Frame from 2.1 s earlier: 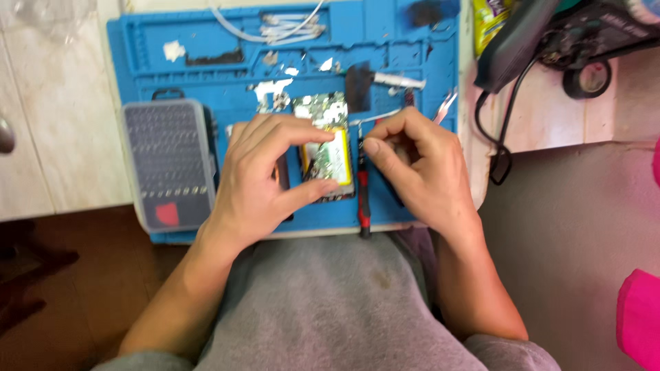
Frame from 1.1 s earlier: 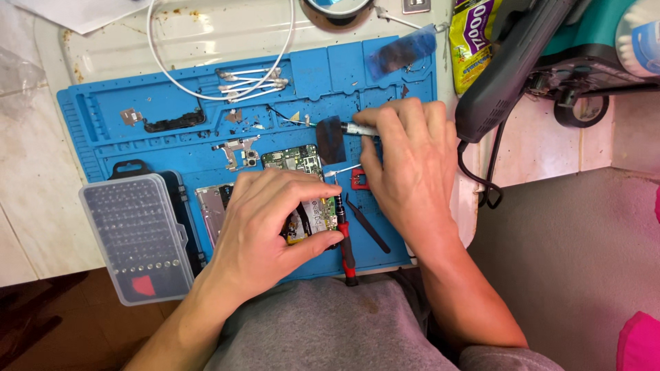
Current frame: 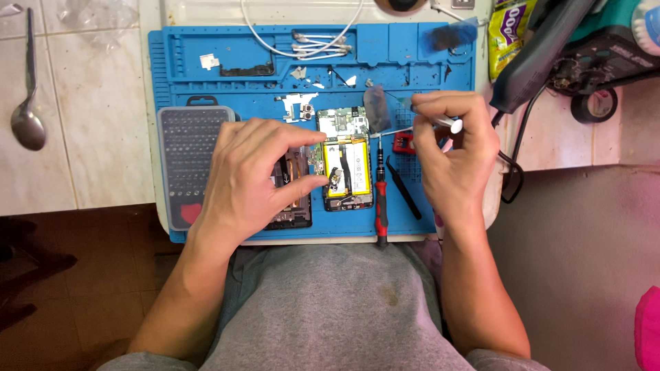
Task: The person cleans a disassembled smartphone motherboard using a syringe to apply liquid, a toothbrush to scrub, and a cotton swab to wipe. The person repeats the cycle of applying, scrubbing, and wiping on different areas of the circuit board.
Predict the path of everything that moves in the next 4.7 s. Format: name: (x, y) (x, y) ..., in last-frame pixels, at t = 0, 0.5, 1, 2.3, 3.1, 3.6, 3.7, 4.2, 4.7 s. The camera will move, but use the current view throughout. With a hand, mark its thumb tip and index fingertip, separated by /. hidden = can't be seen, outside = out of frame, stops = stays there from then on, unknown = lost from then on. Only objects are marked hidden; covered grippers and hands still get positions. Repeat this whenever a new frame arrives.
small green circuit board: (319, 161) (320, 160) (321, 162) (321, 191) stops
syringe with green needle hub: (433, 116) (445, 118) (453, 94) (414, 182) stops
left hand: (330, 178)/(317, 141) (333, 181)/(322, 141) (334, 180)/(322, 144) (334, 217)/(326, 167) stops
right hand: (424, 113)/(425, 115) (434, 107)/(432, 115) (453, 108)/(468, 106) (448, 168)/(465, 150) (445, 172)/(458, 152) (444, 173)/(456, 153) (443, 171)/(457, 153) (445, 171)/(459, 152) (451, 173)/(462, 150)

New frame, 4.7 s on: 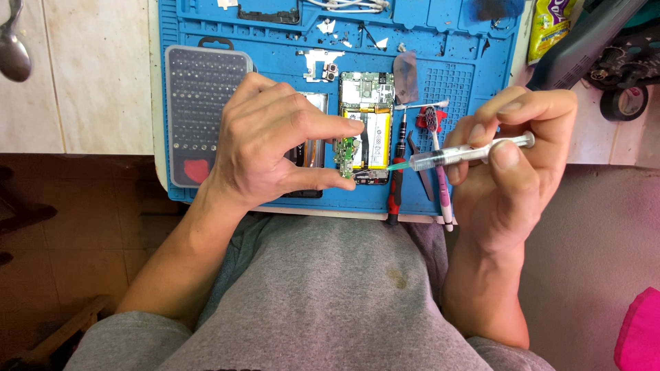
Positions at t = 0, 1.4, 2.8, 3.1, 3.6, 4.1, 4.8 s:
syringe with green needle hub: (451, 156) (451, 157) (453, 148) (456, 143) (459, 141) (463, 138) (450, 145)
right hand: (502, 145)/(512, 122) (500, 143)/(509, 125) (496, 139)/(511, 122) (501, 136)/(515, 119) (504, 132)/(519, 119) (507, 131)/(521, 118) (493, 135)/(507, 120)

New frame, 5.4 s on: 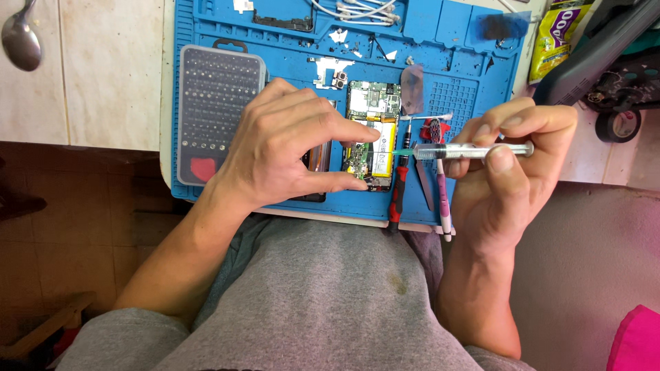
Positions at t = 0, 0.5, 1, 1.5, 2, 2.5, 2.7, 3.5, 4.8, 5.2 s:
small green circuit board: (360, 161) (360, 153) (365, 149) (366, 149) (368, 149) (366, 157) (363, 159) (363, 173) (357, 166) (351, 152)
syringe with green needle hub: (456, 151) (484, 150) (480, 134) (453, 120) stops
pink and white toothbrush: (441, 177) (441, 177) (441, 177) (441, 177) (448, 180) (451, 179) (435, 186) (422, 187) (444, 178) (449, 164)
left hand: (372, 186)/(369, 135) (372, 177)/(370, 129) (376, 177)/(369, 125) (375, 174)/(370, 127) (378, 171)/(372, 129) (376, 182)/(372, 133) (374, 184)/(368, 136) (369, 200)/(373, 150) (365, 192)/(368, 145) (359, 181)/(357, 131)
right hand: (500, 148)/(514, 136) (537, 148)/(545, 137) (488, 147)/(497, 144) (436, 159)/(444, 142) (439, 181)/(462, 180) (441, 189)/(459, 195) (427, 199)/(452, 194) (422, 197)/(440, 191) (438, 185)/(460, 181) (461, 178)/(463, 160)

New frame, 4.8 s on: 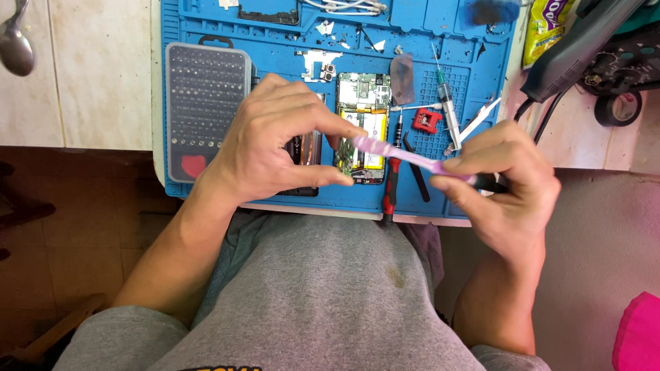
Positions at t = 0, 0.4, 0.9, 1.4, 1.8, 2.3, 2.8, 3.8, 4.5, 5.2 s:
small green circuit board: (345, 157) (338, 142) (344, 148) (344, 152) (343, 155) stops
pink and white toothbrush: (433, 166) (441, 152) (404, 172) (406, 177) (411, 157) (402, 165) (401, 180) (396, 182) (415, 176) (407, 164)
left hand: (354, 183)/(356, 135) (347, 171)/(344, 122) (353, 175)/(350, 128) (355, 173)/(354, 131) (354, 177)/(353, 131) (352, 189)/(352, 135) (353, 187)/(352, 140) (358, 183)/(355, 136) stops
right hand: (429, 174)/(451, 169) (452, 165)/(455, 148) (409, 183)/(418, 169) (413, 189)/(420, 170) (417, 165)/(433, 151) (411, 173)/(427, 163) (415, 193)/(427, 182) (409, 196)/(417, 178) (427, 185)/(441, 173) (417, 173)/(436, 164)

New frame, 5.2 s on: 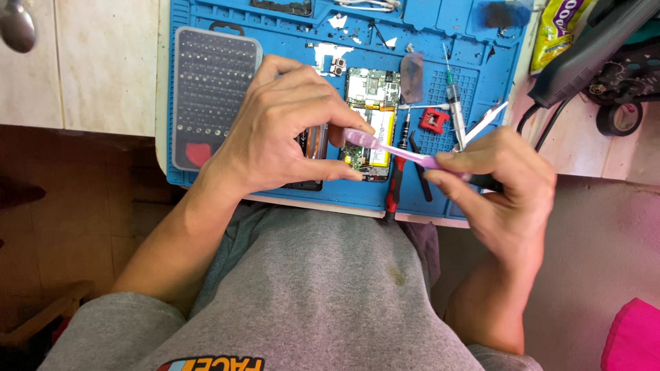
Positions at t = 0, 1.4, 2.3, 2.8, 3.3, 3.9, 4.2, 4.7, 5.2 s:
small green circuit board: (356, 155) (356, 158) (357, 150) (358, 157) (355, 146) (352, 129) (357, 124) (360, 119) (353, 123)
pink and white toothbrush: (423, 161) (422, 165) (416, 184) (423, 168) (442, 165) (440, 182) (433, 172) (423, 166) (423, 166)
left hand: (364, 181)/(364, 129) (367, 182)/(364, 132) (367, 172)/(365, 133) (368, 178)/(364, 131) (369, 171)/(365, 127) (362, 151)/(364, 108) (365, 142)/(365, 101) (370, 142)/(367, 100) (366, 145)/(360, 102)
right hand: (425, 171)/(444, 164) (426, 175)/(444, 167) (421, 198)/(428, 182) (429, 179)/(443, 170) (448, 175)/(456, 174) (436, 199)/(448, 191) (426, 192)/(450, 179) (460, 113)/(460, 106) (453, 109)/(457, 111)

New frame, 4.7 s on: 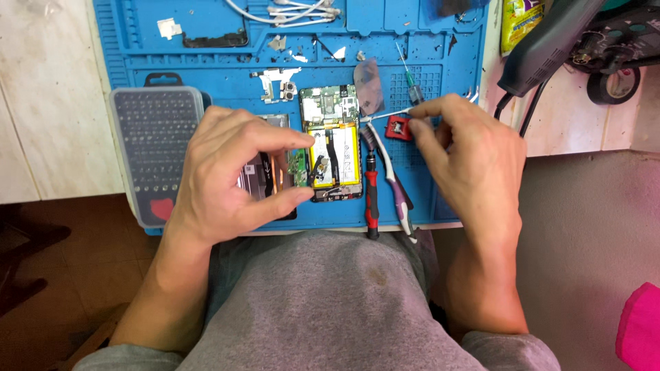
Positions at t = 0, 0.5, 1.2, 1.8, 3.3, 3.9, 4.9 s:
small green circuit board: (299, 168) (295, 171) (296, 176) (312, 218) (307, 215) (310, 209) (310, 200)
white cotton swab: (389, 114) (383, 120) (382, 133) (342, 181) stops
left hand: (312, 190)/(304, 144) (311, 192)/(299, 146) (309, 197)/(301, 155) (325, 241)/(319, 201) (318, 241)/(315, 193) (322, 234)/(315, 191) (326, 223)/(312, 183)
right hand: (419, 124)/(419, 116) (413, 117)/(418, 118) (416, 146)/(417, 142) (366, 195)/(346, 181) (347, 198)/(353, 197) (347, 194)/(349, 193) (348, 200)/(348, 187)

